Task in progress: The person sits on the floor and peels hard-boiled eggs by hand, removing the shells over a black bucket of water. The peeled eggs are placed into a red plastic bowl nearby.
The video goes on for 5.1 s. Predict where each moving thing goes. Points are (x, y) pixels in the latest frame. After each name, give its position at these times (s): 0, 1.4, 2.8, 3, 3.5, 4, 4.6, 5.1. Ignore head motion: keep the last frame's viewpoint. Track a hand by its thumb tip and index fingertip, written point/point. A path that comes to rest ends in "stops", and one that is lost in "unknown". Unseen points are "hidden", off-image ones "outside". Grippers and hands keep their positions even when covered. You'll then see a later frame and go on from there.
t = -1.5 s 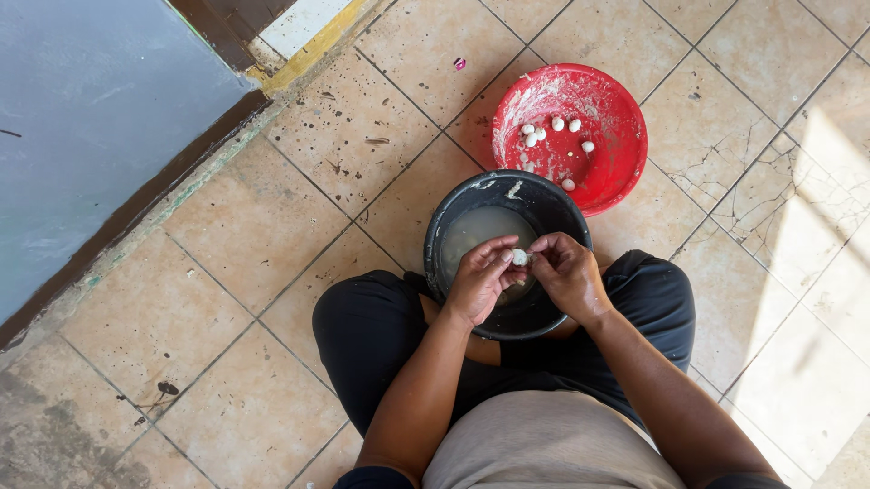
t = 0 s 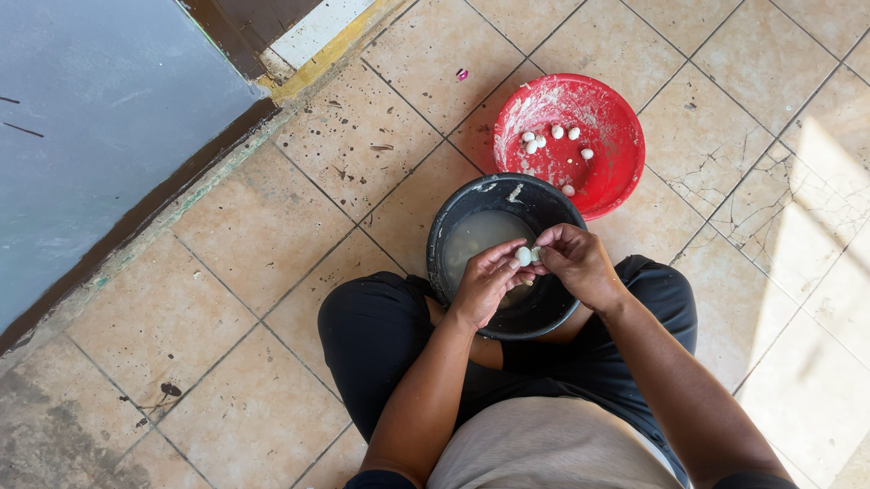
right hand: (540, 248)/(536, 244) (529, 258)/(523, 250) (529, 262)/(529, 251) (529, 259)/(530, 248) (535, 256)/(537, 249) (550, 248)/(545, 244) (534, 260)/(530, 254) (557, 240)/(551, 239)

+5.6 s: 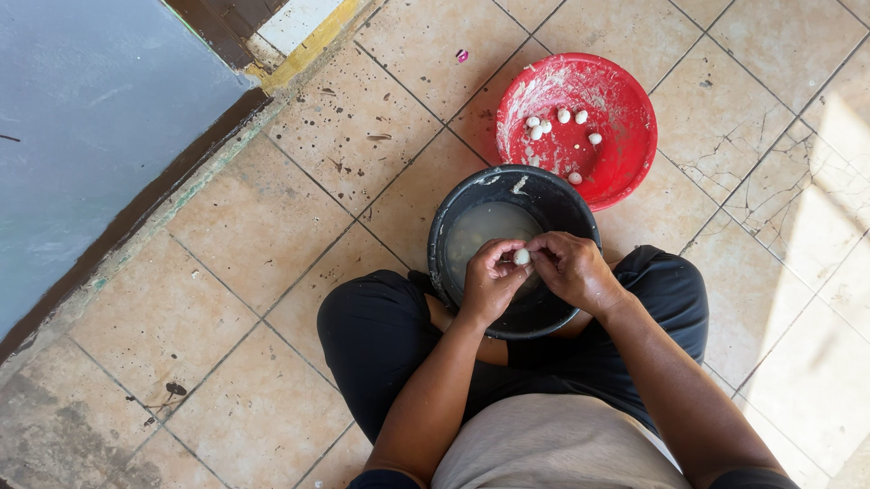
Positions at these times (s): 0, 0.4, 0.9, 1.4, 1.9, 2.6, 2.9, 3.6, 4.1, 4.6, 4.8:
small white quail egg: (521, 257) (529, 256) (503, 247) (510, 253) (605, 199) (575, 132) stops
left hand: (531, 265)/(526, 245) (530, 260)/(536, 247) (493, 244)/(504, 229) (511, 249)/(514, 238) (494, 226)/(496, 219) (494, 218)/(494, 212) (493, 218)/(493, 212) (503, 234)/(501, 212) (513, 243)/(513, 227) (509, 241)/(511, 223) (508, 236)/(514, 224)
right hand: (535, 255)/(531, 249) (543, 249)/(540, 243) (571, 224)/(559, 221) (515, 266)/(516, 242) (616, 195)/(613, 195) (493, 243)/(488, 216) (517, 263)/(509, 247) (512, 248)/(515, 246) (521, 238)/(522, 227) (527, 235)/(532, 228) (526, 236)/(533, 232)

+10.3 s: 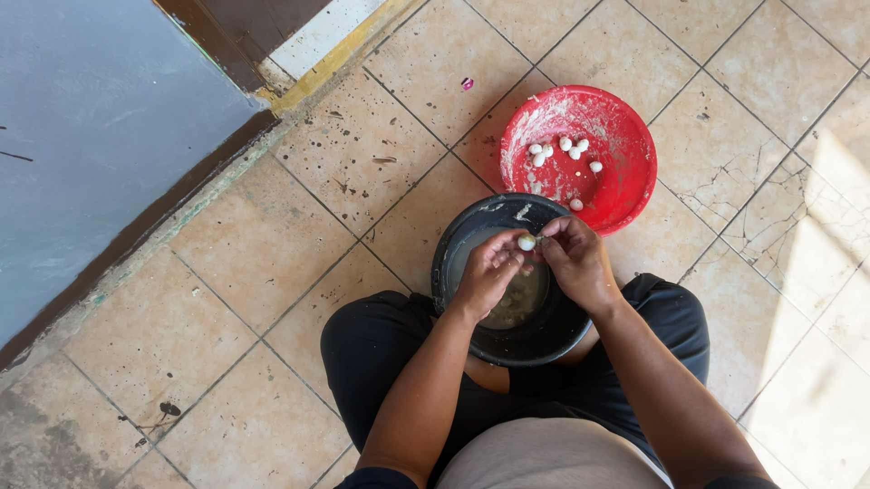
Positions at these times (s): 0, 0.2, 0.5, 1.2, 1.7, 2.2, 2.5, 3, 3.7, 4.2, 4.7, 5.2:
small white quail egg: (526, 242) (524, 238) (519, 244) (521, 251) (508, 235) (513, 246) (505, 251) (535, 230) (577, 200) stops
small white quail egg: hidden hidden hidden hidden hidden hidden hidden hidden hidden hidden (520, 254) (493, 248)
left hand: (522, 256)/(527, 233) (527, 255)/(523, 228) (524, 254)/(523, 233) (529, 262)/(526, 241) (505, 240)/(505, 227) (510, 244)/(508, 237) (521, 253)/(506, 233) (501, 250)/(502, 246) (489, 240)/(492, 238) (495, 241)/(494, 236) (509, 257)/(511, 241) (489, 250)/(491, 234)
right hand: (545, 239)/(546, 236) (539, 244)/(539, 239) (548, 239)/(549, 234) (535, 251)/(533, 241) (535, 253)/(542, 231) (520, 264)/(525, 256) (521, 268)/(522, 257) (608, 215)/(600, 209) (513, 250)/(514, 243) (519, 280)/(513, 253) (523, 250)/(513, 247) (508, 295)/(516, 285)

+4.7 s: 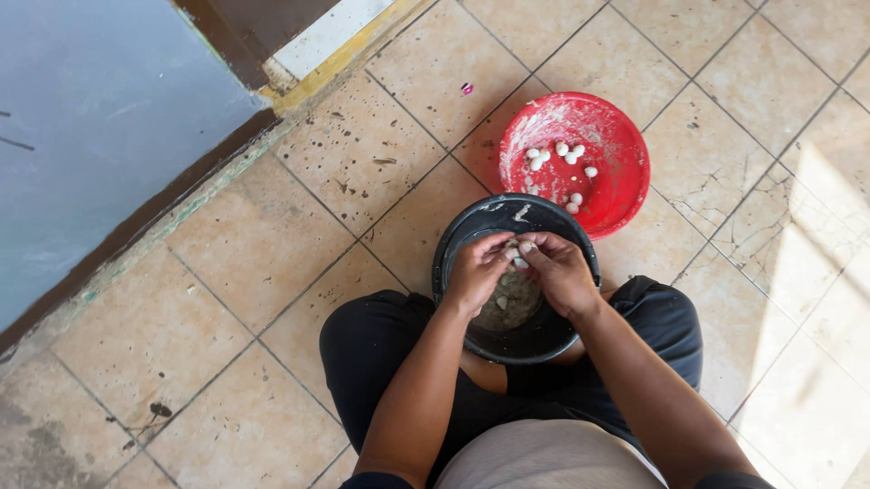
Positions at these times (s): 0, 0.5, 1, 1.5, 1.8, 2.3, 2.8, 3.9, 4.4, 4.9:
small white quail egg: (523, 249) (497, 243) (509, 253) (514, 267) (518, 285) (526, 288) stops
left hand: (512, 252)/(515, 236) (493, 244)/(494, 229) (515, 264)/(515, 245) (506, 269)/(514, 254) (513, 284)/(514, 272) (520, 289)/(517, 275) (526, 290)/(526, 277) (529, 283)/(525, 275) (533, 285)/(531, 278) (531, 285)/(530, 283)
right hand: (527, 245)/(516, 242) (510, 290)/(518, 281) (522, 258)/(523, 247) (533, 262)/(532, 259) (542, 288)/(540, 280) (544, 287)/(543, 280) stops

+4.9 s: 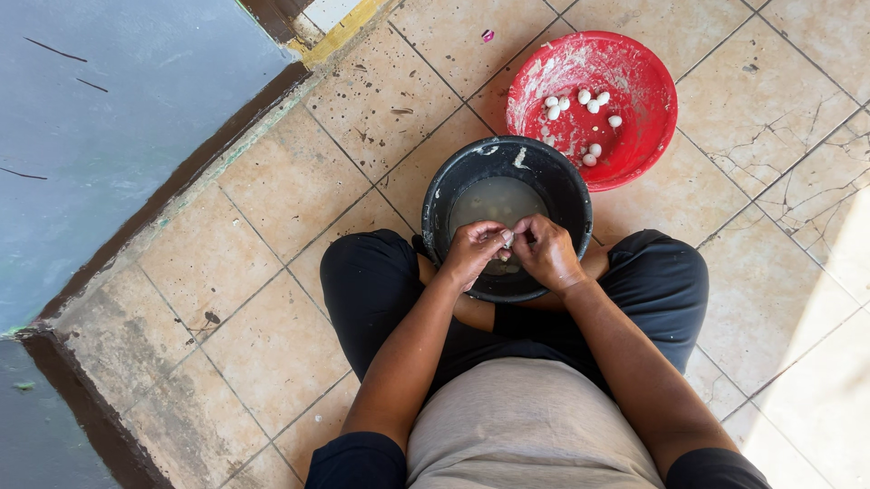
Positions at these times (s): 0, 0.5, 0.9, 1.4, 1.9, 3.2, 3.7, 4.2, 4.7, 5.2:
small white quail egg: (506, 236) (506, 229) (507, 230) (505, 231) (503, 231) (502, 227) (493, 226) (486, 221) (564, 173) (517, 135)
left hand: (509, 233)/(511, 231) (499, 231)/(501, 220) (504, 240)/(503, 224) (494, 229)/(501, 218) (500, 232)/(511, 220) (499, 225)/(508, 215) (496, 220)/(500, 221) (497, 229)/(491, 215) (455, 204)/(460, 201) (449, 200)/(451, 194)
right hand: (517, 235)/(521, 228) (525, 225)/(521, 216) (516, 231)/(513, 224) (519, 227)/(520, 222) (538, 217)/(533, 216) (518, 223)/(521, 219) (497, 233)/(501, 221) (509, 215)/(491, 212) (600, 172)/(602, 163) (488, 215)/(489, 213)

